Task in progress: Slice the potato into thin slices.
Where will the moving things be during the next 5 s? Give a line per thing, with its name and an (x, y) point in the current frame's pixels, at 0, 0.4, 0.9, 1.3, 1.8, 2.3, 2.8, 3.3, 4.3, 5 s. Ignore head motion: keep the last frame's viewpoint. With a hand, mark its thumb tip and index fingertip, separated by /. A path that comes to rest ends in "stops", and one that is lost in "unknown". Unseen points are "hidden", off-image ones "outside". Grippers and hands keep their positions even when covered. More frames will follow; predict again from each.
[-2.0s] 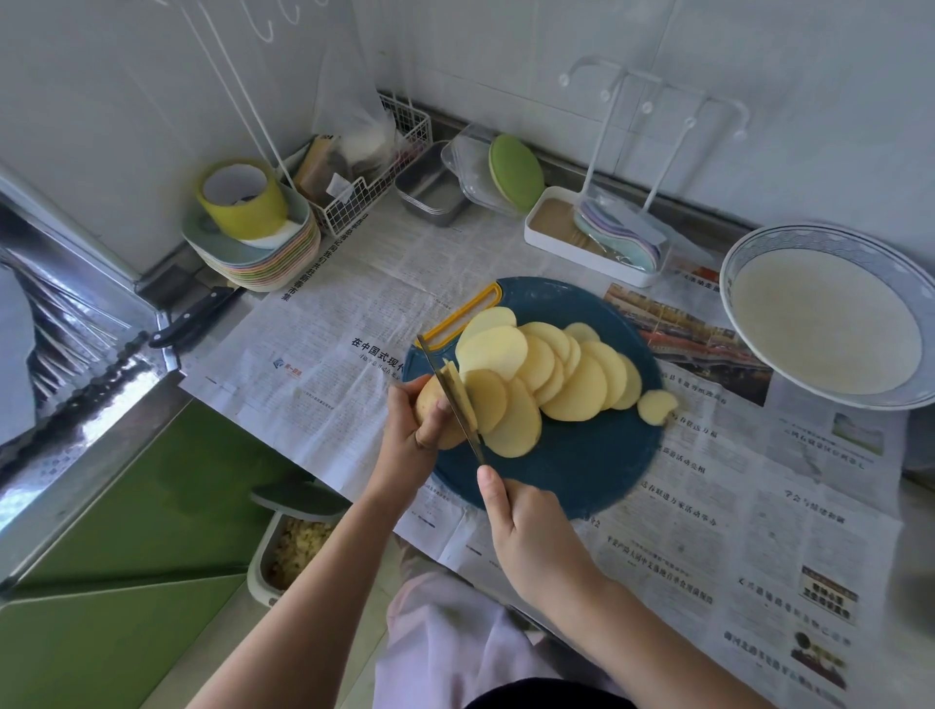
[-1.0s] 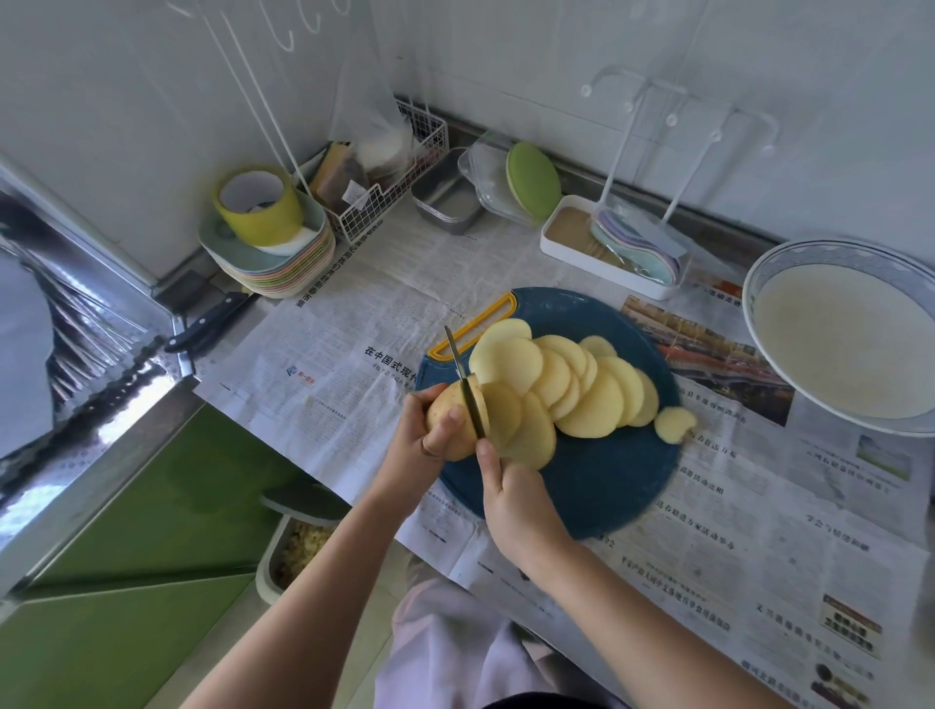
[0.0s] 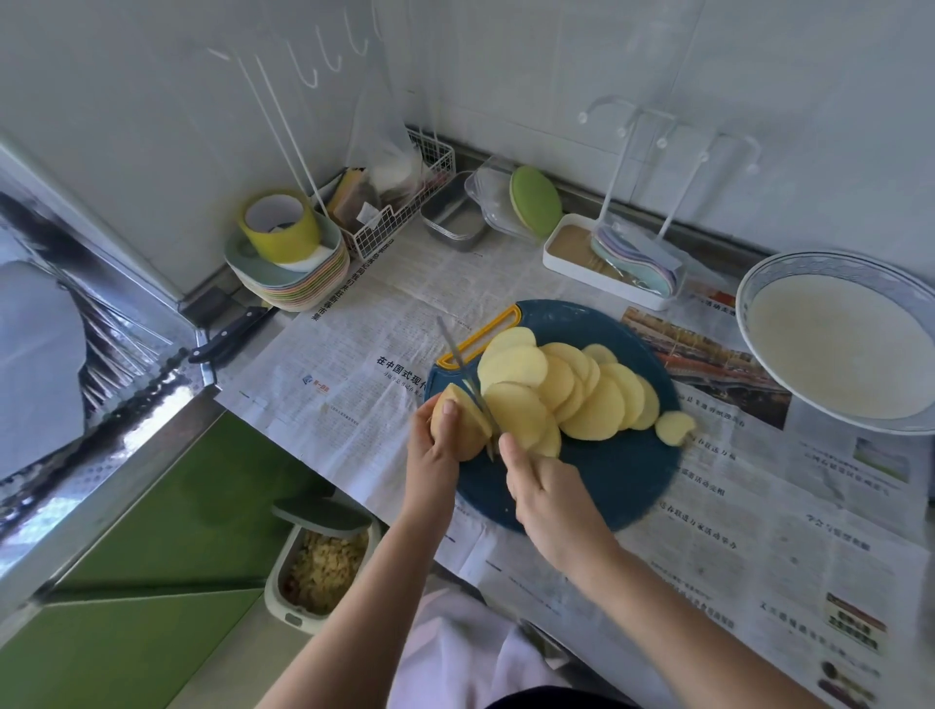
black kitchen knife: (484, 409) (481, 443) (489, 453) (486, 455) (472, 451) (478, 448) (478, 437) (478, 435) (487, 426) (518, 438)
left hand: (449, 400)/(452, 397) (449, 404)/(457, 410) (462, 401)/(465, 412) (462, 401)/(461, 421) (447, 408)/(463, 425) (456, 402)/(461, 415) (467, 395)/(472, 415) (463, 406)/(460, 408) (448, 400)/(455, 406) (454, 402)/(453, 409)
right hand: (499, 437)/(531, 500) (505, 480)/(520, 536) (513, 497)/(530, 549) (507, 499)/(516, 551) (484, 489)/(501, 542) (496, 485)/(504, 533) (489, 465)/(503, 528) (484, 458)/(498, 519) (485, 447)/(496, 497) (534, 429)/(536, 499)

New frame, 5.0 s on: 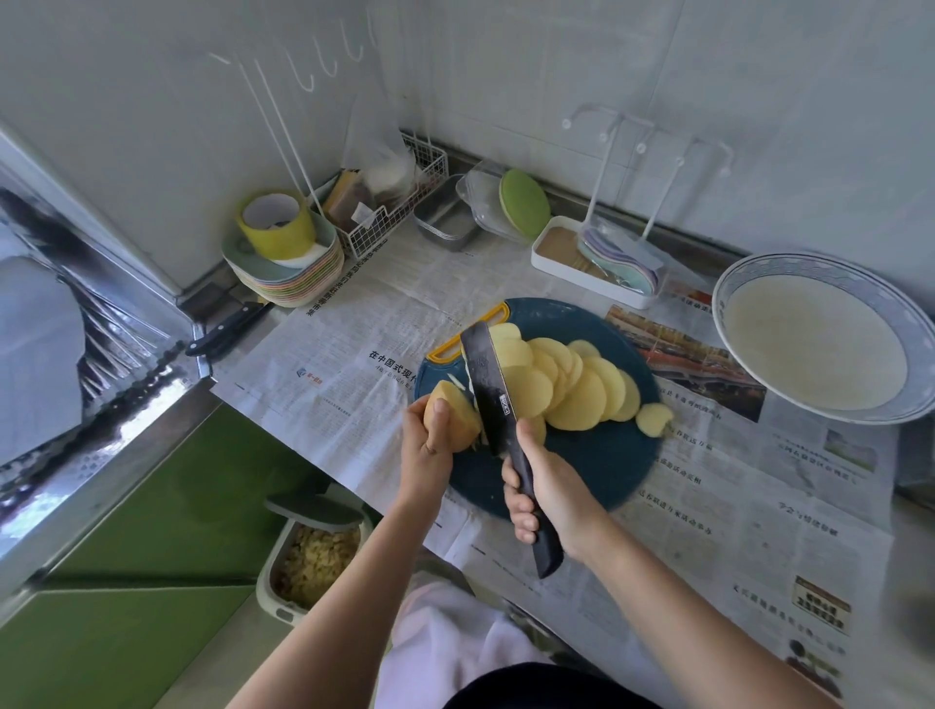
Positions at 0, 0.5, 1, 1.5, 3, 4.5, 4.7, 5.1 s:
black kitchen knife: (501, 424) (475, 444) (474, 451) (474, 443) (505, 428) (475, 456) (470, 448) (469, 439)
left hand: (441, 391)/(442, 400) (444, 398)/(448, 405) (456, 409)/(449, 411) (456, 411)/(444, 407) (452, 410)/(446, 401) (460, 415)/(449, 411) stops
right hand: (517, 416)/(517, 482) (492, 478)/(515, 532) (490, 495)/(496, 530) (488, 480)/(496, 525) (523, 419)/(527, 488) (491, 498)/(498, 533) (488, 490)/(493, 527) (479, 465)/(487, 514)

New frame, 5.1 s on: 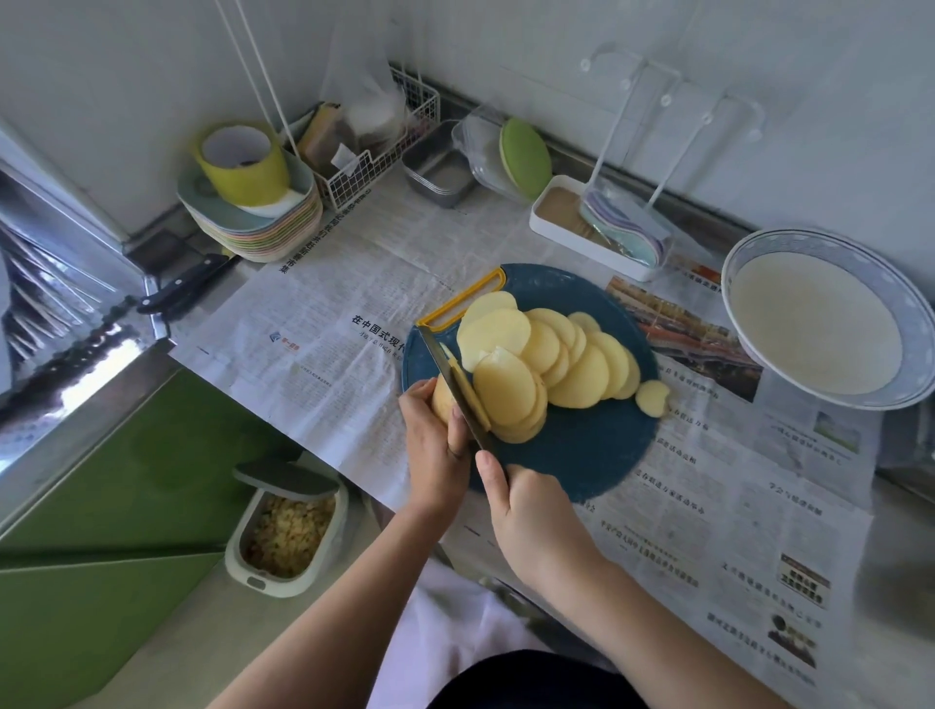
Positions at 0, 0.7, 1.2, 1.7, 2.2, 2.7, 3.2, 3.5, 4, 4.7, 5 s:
black kitchen knife: (469, 418) (493, 409) (496, 427) (504, 415) (533, 407) (505, 420) (501, 425) (503, 430) (505, 429) (500, 430) (489, 419)
peeled potato chunk: (451, 399) (458, 399) (463, 400) (468, 404) stops
left hand: (460, 400)/(439, 385) (459, 395)/(441, 381) (471, 390)/(448, 372) (488, 408)/(460, 387) (501, 412)/(467, 401) (485, 417)/(466, 409) (485, 414)/(464, 413) (482, 415)/(468, 418) (486, 420)/(469, 419) (484, 421)/(468, 415) (483, 418)/(469, 407)
right hand: (481, 447)/(486, 496) (506, 410)/(518, 468) (490, 456)/(497, 416) (512, 441)/(509, 382) (545, 451)/(565, 486) (540, 476)/(569, 518) (542, 471)/(572, 522) (543, 469)/(578, 521) (543, 458)/(578, 514) (527, 442)/(554, 498) (491, 450)/(521, 479)

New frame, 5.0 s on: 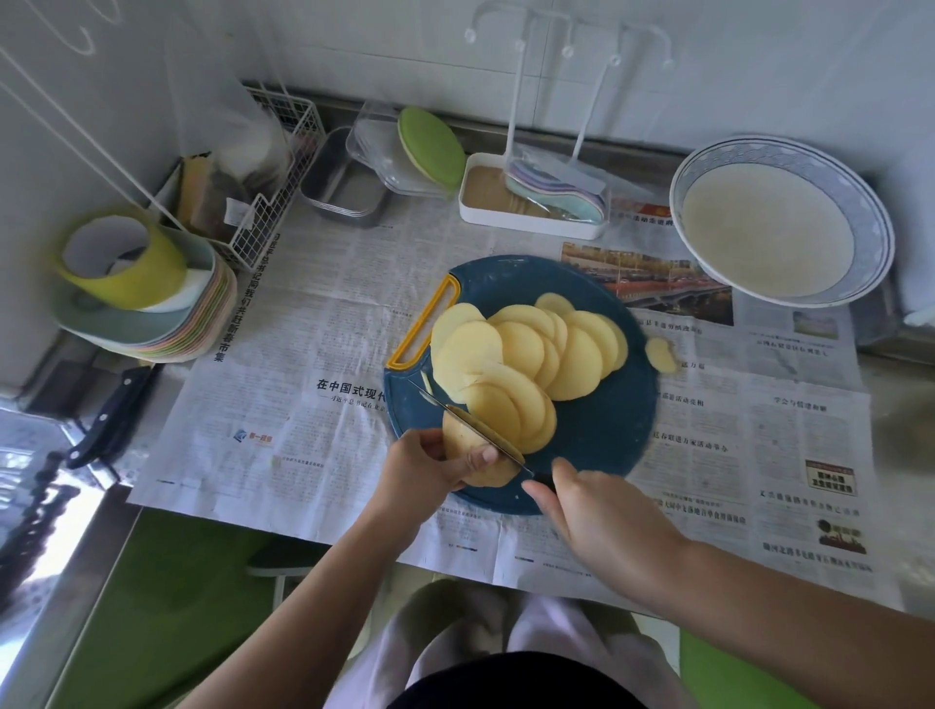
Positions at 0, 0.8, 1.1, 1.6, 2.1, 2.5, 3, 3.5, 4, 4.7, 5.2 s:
black kitchen knife: (505, 453) (518, 468) (512, 463) (526, 451) (541, 470) (540, 479) (527, 476) (513, 468) (498, 455) (518, 457) (536, 474)
left hand: (499, 455)/(478, 444) (503, 455)/(476, 437) (505, 460)/(469, 433) (500, 457)/(456, 437) (511, 460)/(482, 454) (504, 463)/(475, 451) (500, 460)/(462, 445) (493, 459)/(459, 441) (497, 457)/(455, 436) (496, 457)/(462, 441) (492, 464)/(475, 452)
right hand: (525, 495)/(556, 497) (535, 510)/(563, 522) (525, 499)/(549, 504) (563, 492)/(597, 514) (598, 532)/(632, 547) (600, 544)/(620, 542) (576, 529)/(598, 530) (543, 507)/(570, 515) (513, 482)/(540, 491) (548, 492)/(587, 515) (566, 518)/(611, 546)

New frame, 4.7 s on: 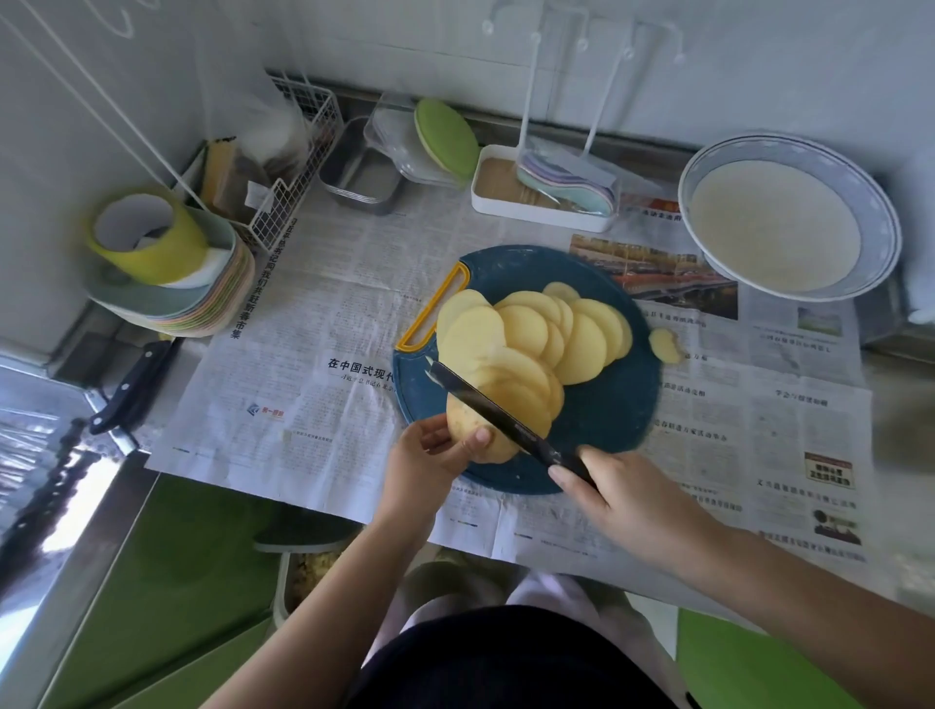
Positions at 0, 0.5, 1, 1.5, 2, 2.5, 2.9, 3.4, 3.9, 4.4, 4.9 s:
black kitchen knife: (522, 436) (538, 450) (532, 457) (523, 451) (513, 450) (510, 449) (504, 449) (493, 440) (492, 441) (489, 436) (519, 426)
left hand: (500, 433)/(467, 421) (496, 440)/(480, 430) (495, 440)/(475, 428) (496, 443)/(479, 428) (496, 436)/(474, 429) (478, 434)/(477, 435) (472, 433)/(475, 435) (464, 427)/(464, 432) (464, 427)/(463, 431) (470, 428)/(462, 430) (473, 425)/(459, 430)
right hand: (549, 469)/(586, 493) (565, 492)/(608, 520) (561, 499)/(601, 526) (553, 493)/(590, 514) (538, 488)/(568, 504) (532, 483)/(561, 499) (529, 482)/(560, 498) (510, 470)/(543, 486) (506, 471)/(535, 488) (503, 464)/(528, 481) (532, 442)/(573, 478)

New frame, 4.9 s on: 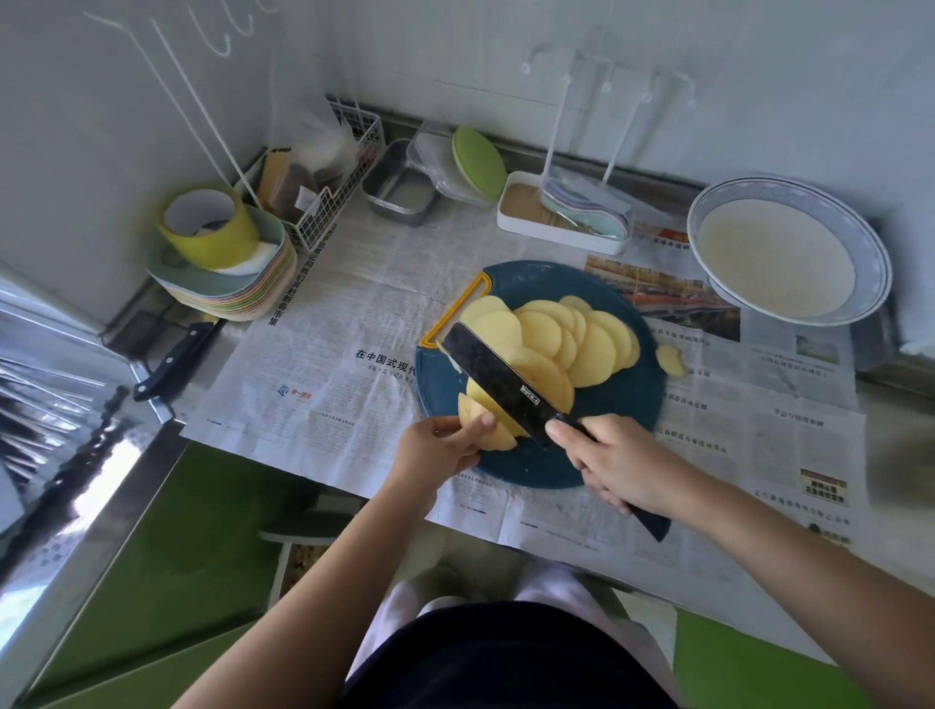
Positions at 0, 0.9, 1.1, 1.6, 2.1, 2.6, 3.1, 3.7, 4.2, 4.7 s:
black kitchen knife: (533, 412) (534, 429) (531, 431) (513, 428) (502, 429) (499, 432) (497, 431) (479, 430) (482, 427) (529, 419)
peeled potato chunk: (485, 422) (487, 420) (486, 421) (480, 424) (475, 426) (472, 427) (472, 428) (470, 435) (466, 432) (481, 436)
left hand: (490, 411)/(473, 421) (491, 411)/(471, 427) (493, 413)/(473, 427) (489, 414)/(473, 440) (484, 418)/(469, 455) (478, 416)/(469, 456) (477, 416)/(471, 457) (484, 423)/(472, 462) (480, 414)/(485, 456) (498, 422)/(461, 440)
right hand: (545, 426)/(580, 463) (554, 454)/(595, 492) (550, 456)/(588, 495) (535, 454)/(571, 487) (523, 456)/(563, 487) (517, 457)/(557, 486) (516, 458)/(556, 487) (494, 461)/(530, 487) (491, 448)/(522, 479) (547, 444)/(591, 481)

